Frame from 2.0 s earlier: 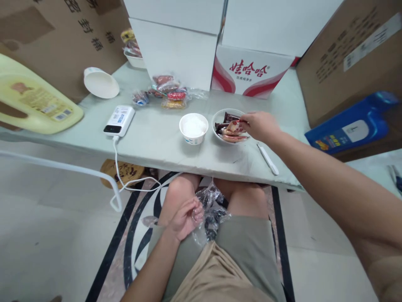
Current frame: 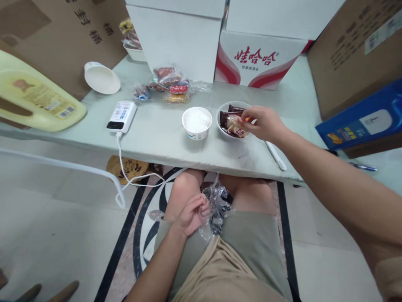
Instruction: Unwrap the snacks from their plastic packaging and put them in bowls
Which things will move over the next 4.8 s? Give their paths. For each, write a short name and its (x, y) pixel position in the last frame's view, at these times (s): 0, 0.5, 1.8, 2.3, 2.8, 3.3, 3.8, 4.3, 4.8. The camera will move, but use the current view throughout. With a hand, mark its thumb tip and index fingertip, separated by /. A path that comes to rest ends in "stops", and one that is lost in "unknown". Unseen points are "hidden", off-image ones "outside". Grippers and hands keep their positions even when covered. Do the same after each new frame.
pink and orange wrapped snack: (237, 123) (235, 123) (249, 97) (236, 105) (233, 113) (240, 111) stops
empty clear plastic wrap: (214, 208) (214, 209) (215, 209) (213, 207) (214, 207) (206, 218) (220, 228) (215, 217) (214, 216)
left hand: (206, 199)/(202, 205) (206, 199)/(201, 205) (206, 199)/(201, 204) (205, 198)/(200, 203) (204, 198)/(199, 204) (195, 222)/(190, 220) (189, 204)/(183, 213) (193, 202)/(189, 208) (193, 201)/(186, 208)
right hand: (238, 121)/(240, 123) (239, 122)/(238, 123) (257, 99)/(249, 99) (247, 104)/(243, 105) (241, 112)/(237, 110) (233, 210)/(233, 195) (255, 207)/(254, 211) (280, 218)/(251, 213) (247, 227)/(243, 217)

